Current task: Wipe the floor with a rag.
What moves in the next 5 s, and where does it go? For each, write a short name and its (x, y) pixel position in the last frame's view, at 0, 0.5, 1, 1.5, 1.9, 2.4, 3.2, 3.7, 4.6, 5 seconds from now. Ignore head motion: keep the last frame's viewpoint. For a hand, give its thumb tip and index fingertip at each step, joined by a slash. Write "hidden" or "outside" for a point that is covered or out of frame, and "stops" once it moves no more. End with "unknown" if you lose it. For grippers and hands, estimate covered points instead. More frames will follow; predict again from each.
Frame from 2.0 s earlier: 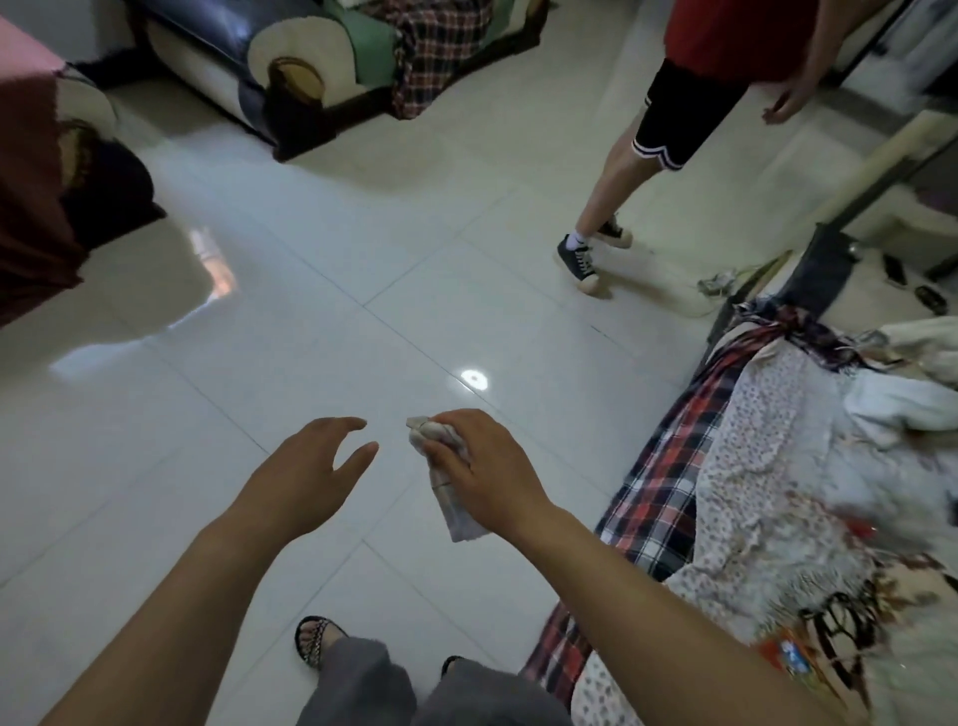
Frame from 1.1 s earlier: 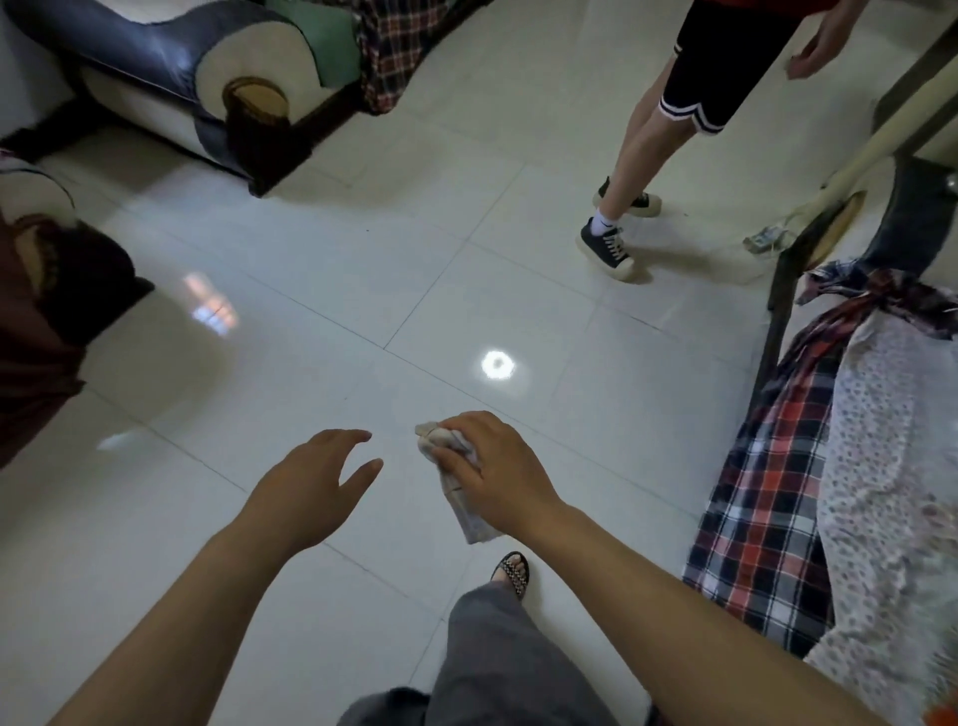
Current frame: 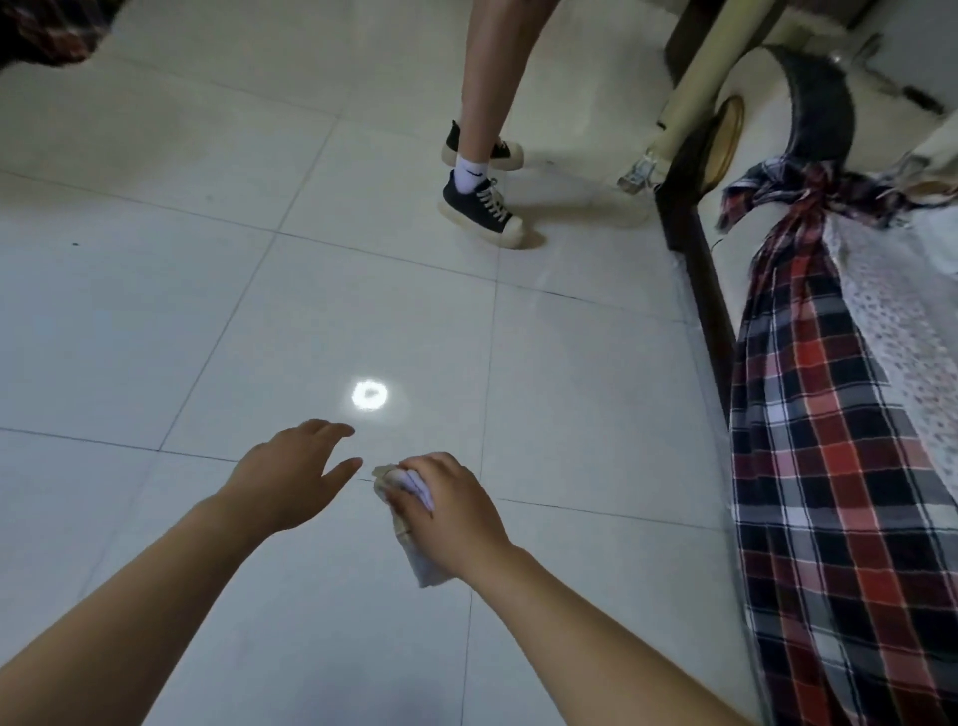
pale lavender patterned rag: (410, 522) (432, 524) (414, 562) (394, 568) (286, 594) (140, 636) (2, 585) (14, 593) outside outside
left hand: (360, 453)/(353, 421) (399, 511)/(395, 478) (365, 577)/(364, 535) (335, 587)/(330, 547) (238, 641)/(215, 604) (45, 679)/(5, 662) outside outside outside outside
right hand: (397, 483)/(399, 469) (428, 505)/(437, 496) (414, 569)/(415, 538) (388, 577)/(390, 546) (281, 608)/(280, 571) (112, 645)/(107, 613) outside (1, 596)/outside outside outside

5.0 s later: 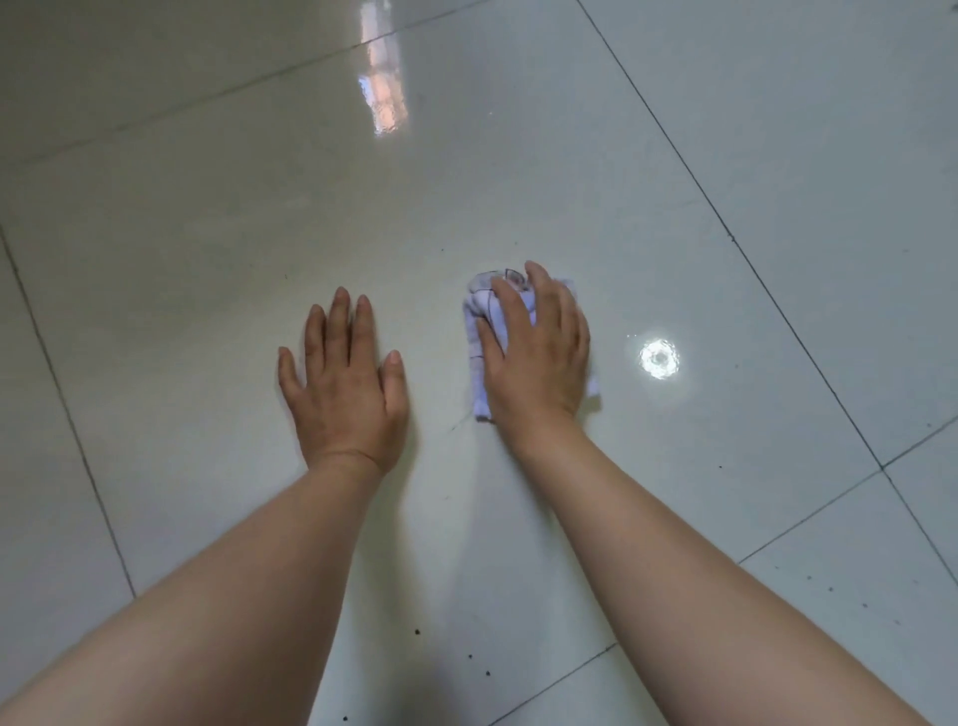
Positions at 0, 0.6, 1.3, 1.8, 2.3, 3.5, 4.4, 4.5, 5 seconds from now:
pale lavender patterned rag: (507, 337) (462, 288) (453, 310) (446, 210) (468, 191) (496, 73) (524, 243) stops
left hand: (389, 356)/(358, 303) (389, 357)/(358, 303) (366, 206)/(355, 153) (365, 208)/(357, 161) (363, 206)/(355, 162) (416, 107)/(418, 70) (417, 106)/(420, 63) (419, 104)/(422, 70) (418, 313)/(409, 259)
right hand: (488, 316)/(501, 287) (433, 277)/(446, 249) (439, 302)/(441, 271) (416, 191)/(420, 175) (445, 177)/(449, 154) (477, 48)/(488, 35) (508, 224)/(515, 215) stops

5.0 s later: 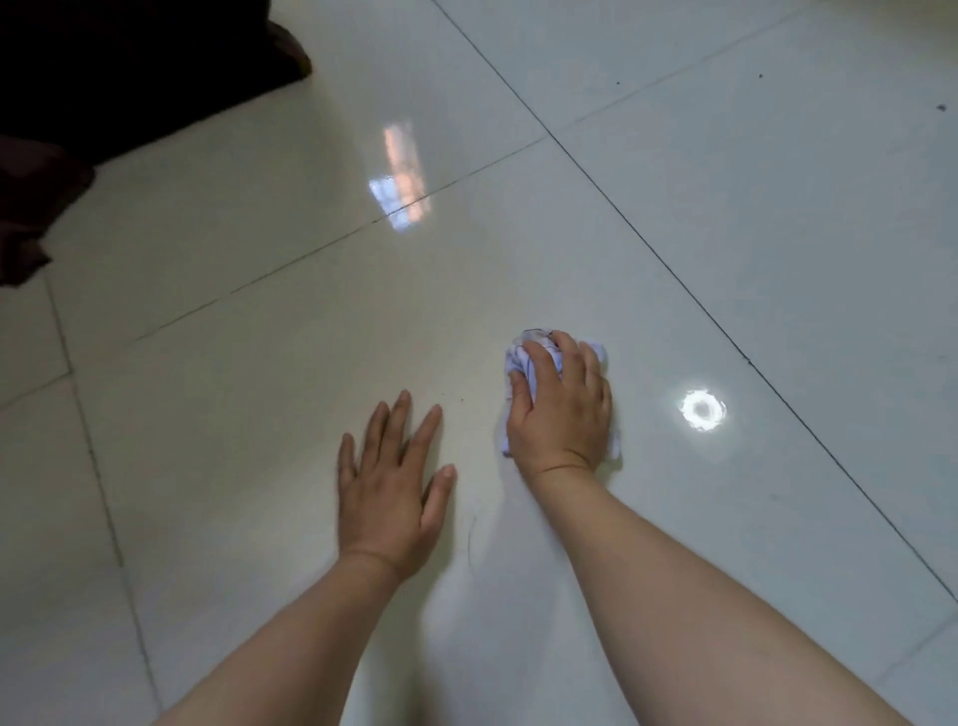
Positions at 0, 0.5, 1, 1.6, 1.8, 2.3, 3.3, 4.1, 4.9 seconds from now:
pale lavender patterned rag: (539, 383) (543, 520) outside outside outside outside outside outside outside
left hand: (443, 470)/(432, 413) (437, 501)/(430, 452) outside outside outside outside outside outside outside
right hand: (517, 371)/(526, 358) (511, 521)/(510, 474) outside/(544, 708) outside outside outside outside outside outside

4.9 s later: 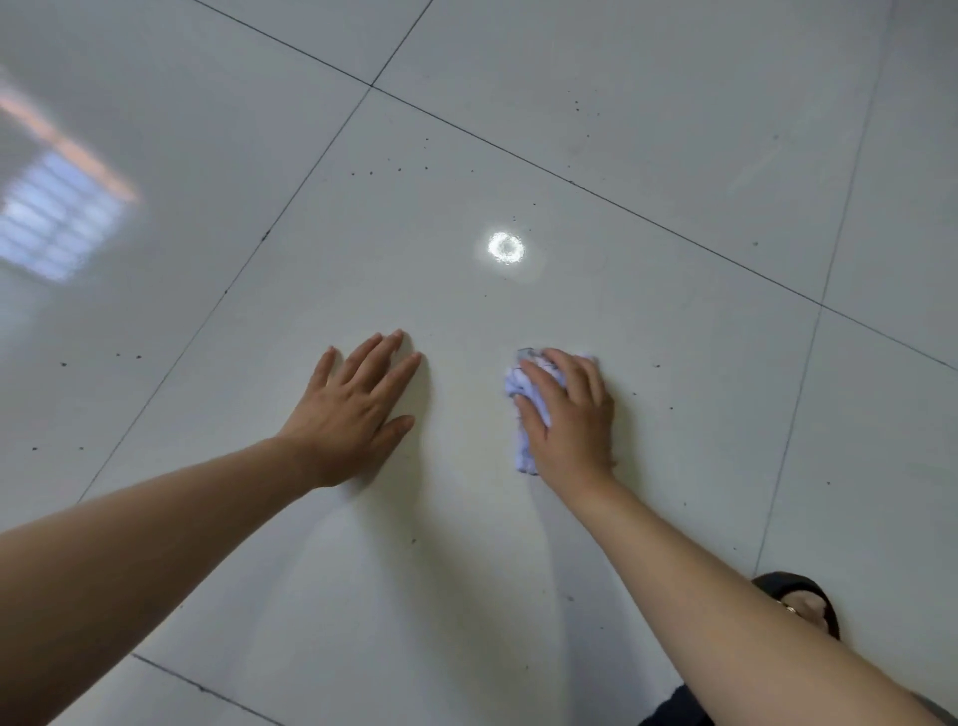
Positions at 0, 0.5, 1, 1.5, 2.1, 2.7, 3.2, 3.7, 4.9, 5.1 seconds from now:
pale lavender patterned rag: (534, 403) (475, 340) (397, 431) (340, 423) (366, 430) hidden hidden hidden hidden hidden
left hand: (411, 415)/(409, 353) (299, 473)/(301, 397) (210, 580)/(224, 483) (227, 573)/(225, 507) (126, 494)/(93, 415) unknown
right hand: (523, 392)/(524, 369) (462, 331)/(470, 307) (375, 438)/(382, 387) (319, 419)/(319, 392) (339, 423)/(327, 392) unknown

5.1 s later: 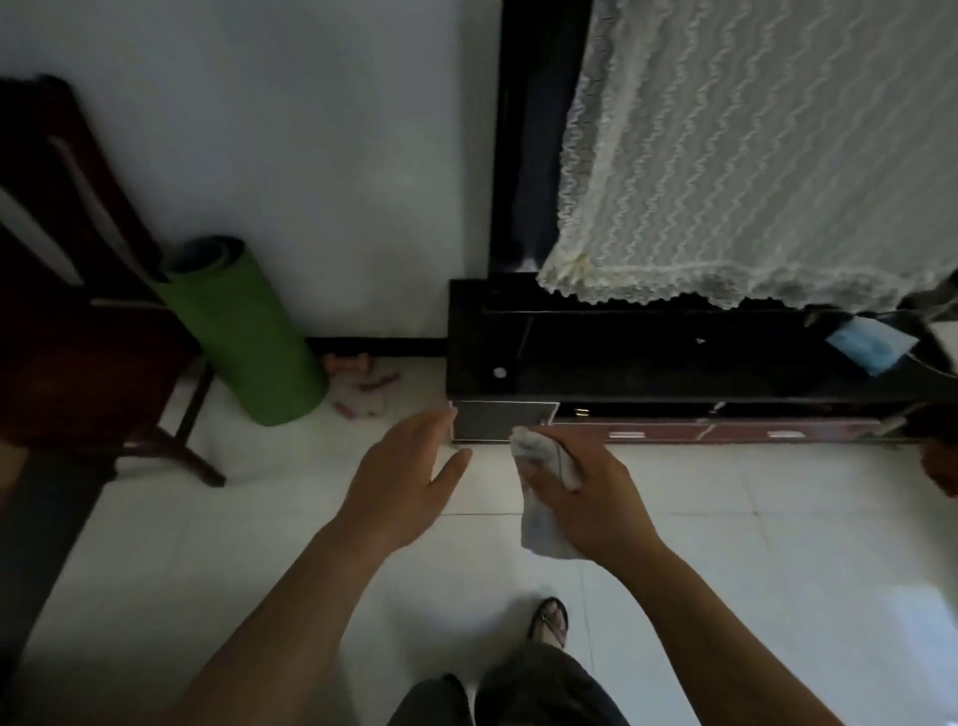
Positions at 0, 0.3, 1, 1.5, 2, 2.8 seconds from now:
pale lavender patterned rag: (545, 488) (456, 390) (236, 308) (102, 268) (37, 210) outside
left hand: (467, 447)/(454, 402) (382, 374)/(361, 355) (169, 308)/(150, 308) (20, 266)/(14, 263) outside outside
right hand: (530, 462)/(524, 449) (443, 374)/(436, 369) (192, 295)/(209, 302) (75, 259)/(82, 255) (16, 205)/(21, 206) outside

